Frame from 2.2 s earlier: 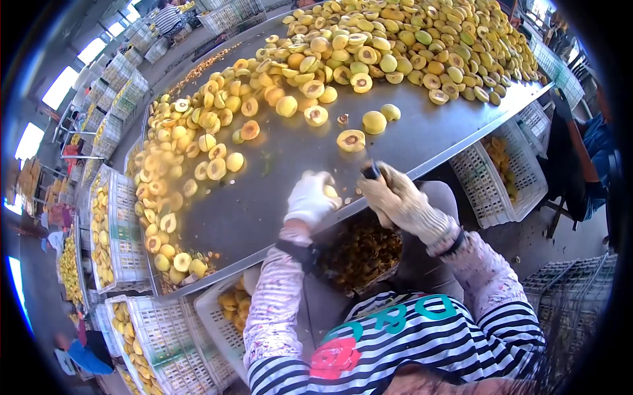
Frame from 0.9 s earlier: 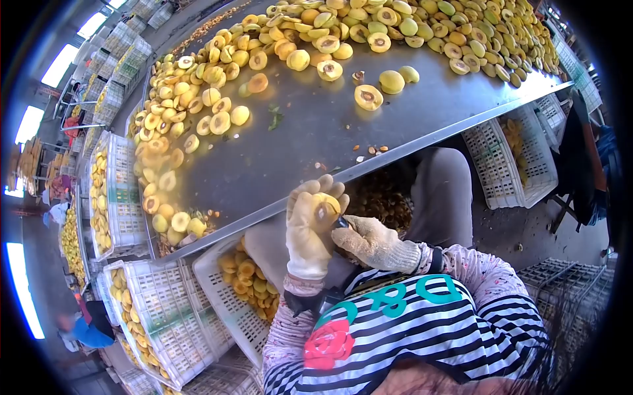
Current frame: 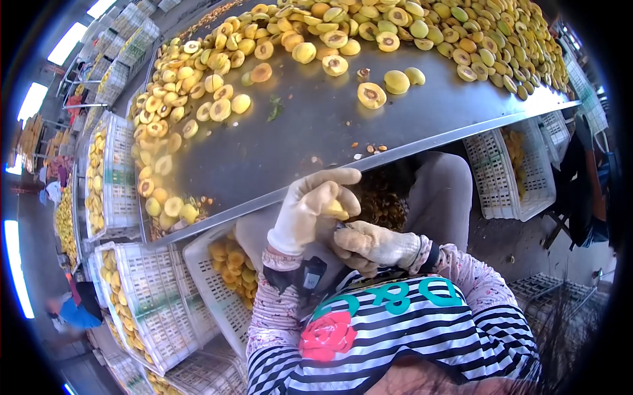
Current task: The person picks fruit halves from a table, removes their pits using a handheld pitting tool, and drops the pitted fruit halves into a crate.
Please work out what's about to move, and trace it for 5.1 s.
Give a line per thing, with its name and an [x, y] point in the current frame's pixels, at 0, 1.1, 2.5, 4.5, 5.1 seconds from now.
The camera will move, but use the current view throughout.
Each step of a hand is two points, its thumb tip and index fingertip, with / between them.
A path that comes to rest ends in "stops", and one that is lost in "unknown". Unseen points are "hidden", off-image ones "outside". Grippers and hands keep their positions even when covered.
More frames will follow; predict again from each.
metal loop pitting tool: [339, 226] [395, 180] [353, 204] [330, 229] [423, 170]
yellow peach half with reddish center: [371, 96] [371, 96] [345, 188] [238, 244] hidden
left hand: [333, 185]/[354, 178] [390, 152]/[386, 142] [323, 169]/[344, 165] [241, 230]/[239, 229] [403, 98]/[411, 80]
right hand: [334, 238]/[343, 251] [390, 191]/[388, 210] [350, 213]/[346, 222] [335, 241]/[349, 256] [420, 181]/[414, 191]

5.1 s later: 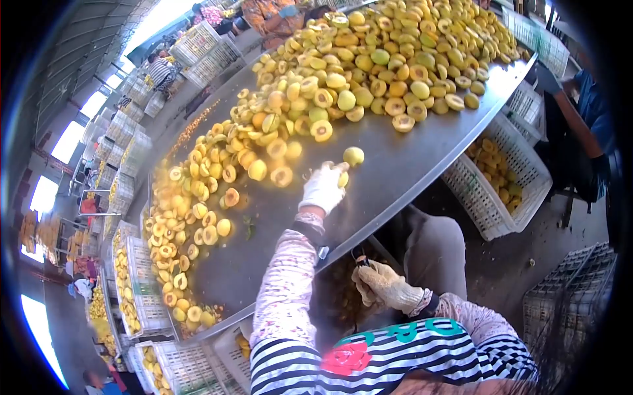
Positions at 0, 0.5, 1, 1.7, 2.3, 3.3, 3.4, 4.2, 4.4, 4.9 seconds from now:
metal loop pitting tool: [361, 260] [323, 300] [303, 298] [295, 321] [295, 312] [285, 322] stops
yellow peach half: [341, 179] [308, 292] [279, 318] [260, 319] [280, 306] [259, 316] [254, 315] [261, 310] stops
left hand: [341, 189]/[345, 167] [292, 280]/[303, 270] [278, 318]/[275, 304] [253, 315]/[248, 307] [259, 302]/[267, 294] [247, 323]/[255, 306] [241, 324]/[248, 305] [251, 316]/[255, 302] [260, 314]/[262, 300] [260, 316]/[261, 306]
right hand: [359, 272]/[358, 280] [320, 310]/[328, 319] [293, 312]/[296, 301] [289, 343]/[297, 338] [286, 325]/[296, 322] [272, 335]/[277, 328] [271, 335]/[277, 327] [270, 331]/[275, 334] [276, 331]/[283, 335] [271, 332]/[273, 332]

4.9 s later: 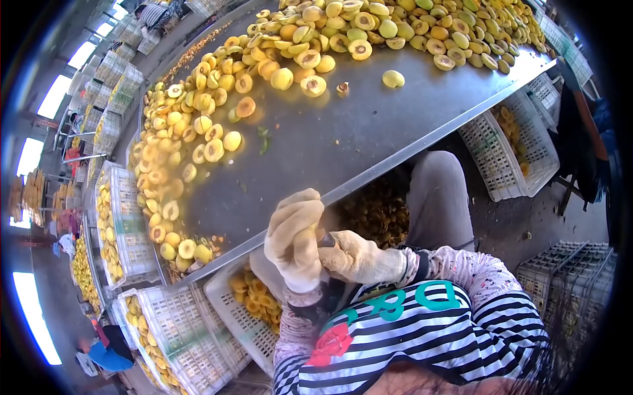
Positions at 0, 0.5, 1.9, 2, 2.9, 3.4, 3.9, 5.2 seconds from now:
metal loop pitting tool: [326, 240] [329, 241] [308, 286] [307, 294] [364, 170] [389, 147] [392, 150] [418, 159]
yellow peach half: [318, 226] [320, 221] [294, 275] [308, 277] hidden hidden hidden hidden
orange peach half: [245, 108] [245, 108] [245, 108] [245, 108] [245, 108] [245, 108] [290, 117] hidden
round yellow peach half: [232, 141] [232, 141] [232, 141] [232, 141] [232, 141] [232, 141] [298, 148] hidden
peach half with dark pit: [314, 86] [314, 86] [314, 86] [314, 86] [314, 86] [314, 86] [354, 96] [422, 114]
round yellow peach half: [282, 79] [282, 79] [282, 79] [282, 79] [282, 79] [282, 79] [333, 92] hidden
left hand: [312, 229]/[320, 213] [302, 218]/[306, 206] [277, 258]/[290, 251] [289, 255]/[301, 243] [157, 218]/[161, 207] [169, 158]/[167, 158] [272, 103]/[271, 96] [312, 140]/[302, 111]
right hand: [317, 257]/[310, 259] [319, 252]/[326, 259] [316, 277]/[332, 301] [315, 281]/[332, 306] [366, 178]/[359, 198] [392, 154]/[388, 174] [386, 164]/[388, 178] [408, 173]/[418, 186]

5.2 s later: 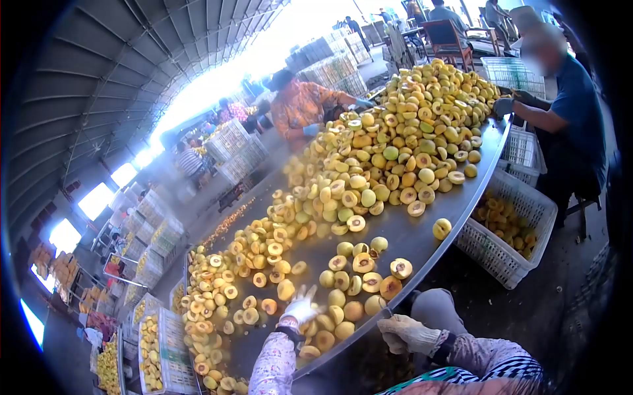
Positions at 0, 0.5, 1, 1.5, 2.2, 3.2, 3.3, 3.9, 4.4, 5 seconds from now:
metal loop pitting tool: [386, 313] [370, 340] [345, 374] [309, 380] [302, 385] outside outside outside [319, 388] [327, 379]
yellow peach half: hidden [303, 336] [276, 379] [307, 386] [280, 384] [286, 394] [290, 394] [299, 393] [307, 379] [321, 367]
left hand: [323, 308]/[313, 286] [314, 344]/[301, 325] [272, 387]/[271, 361] [310, 390]/[302, 376] [266, 389]/[275, 374] [271, 386]/[282, 375] [276, 388]/[282, 375] [284, 383]/[298, 380] [300, 374]/[301, 360] [301, 357]/[305, 344]
right hand: [379, 325]/[390, 331] [362, 351]/[373, 353] [338, 384]/[347, 380] [305, 390]/[308, 387] [298, 393]/outside outside outside outside [316, 394]/outside [329, 373]/[344, 388]

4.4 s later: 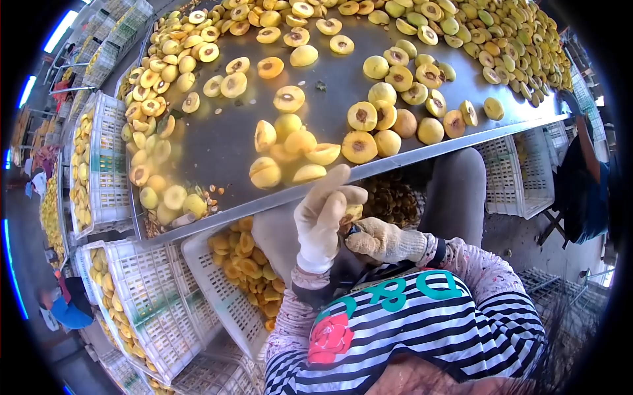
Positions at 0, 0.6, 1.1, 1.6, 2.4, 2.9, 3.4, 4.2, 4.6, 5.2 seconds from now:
metal loop pitting tool: [350, 229] [393, 221] [362, 243] [369, 195] [346, 212] [315, 239] [340, 229] [373, 225] [367, 232] [398, 183]
yellow peach half: [351, 211] [368, 194] hidden hidden hidden hidden hidden hidden hidden hidden
golden peach half: hidden hidden hidden [321, 201] [286, 224] [291, 234] [328, 216] [375, 209] [370, 219] [261, 260]
yellow peach half: hidden hidden hidden [351, 222] [339, 245] [360, 210] hidden hidden hidden hidden
left hand: [341, 199]/[345, 172] [340, 165]/[348, 143] [252, 198]/[240, 189] [346, 230]/[349, 186] [266, 222]/[289, 188] [257, 231]/[287, 196] [315, 199]/[335, 188] [361, 185]/[372, 169] [378, 198]/[391, 184] [282, 238]/[281, 219]
right hand: [347, 240]/[358, 256] [406, 212]/[412, 244] [371, 255]/[373, 271] [358, 219]/[352, 204] [347, 241]/[345, 241] [313, 256]/[313, 238] [333, 248]/[335, 255] [365, 243]/[355, 233] [358, 247]/[360, 251] [408, 189]/[401, 216]

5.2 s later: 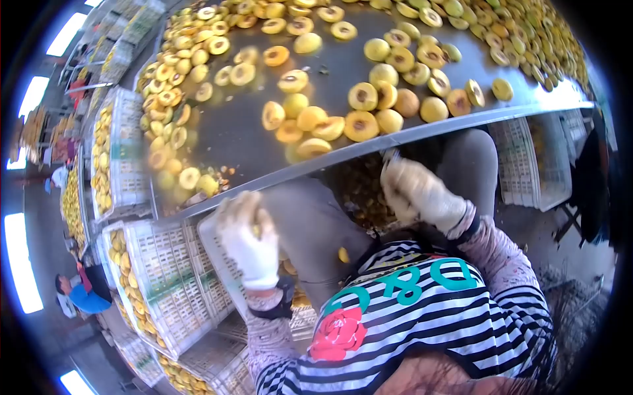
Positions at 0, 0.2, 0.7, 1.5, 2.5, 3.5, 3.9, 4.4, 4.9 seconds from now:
metal loop pitting tool: [390, 157] [453, 111] [503, 122] [414, 191] [378, 164] [365, 197] [368, 205] [348, 204] [379, 206]
yellow peach half: hidden hidden hidden hidden [353, 179] [351, 184] [360, 185] [343, 184] [328, 212]
left hand: [278, 209]/[277, 192] [375, 195]/[376, 187] [402, 200]/[402, 194] [387, 214]/[390, 179] [330, 212]/[331, 186] [322, 160]/[335, 139] [361, 155]/[375, 149] [335, 157]/[352, 147] [326, 182]/[329, 169]
right hand: [398, 162]/[395, 190] [451, 117]/[440, 140] [498, 131]/[493, 147] [411, 208]/[404, 195] [357, 181]/[353, 199] [365, 210]/[360, 226] [361, 218]/[357, 224] [345, 208]/[362, 230] [383, 204]/[396, 234]

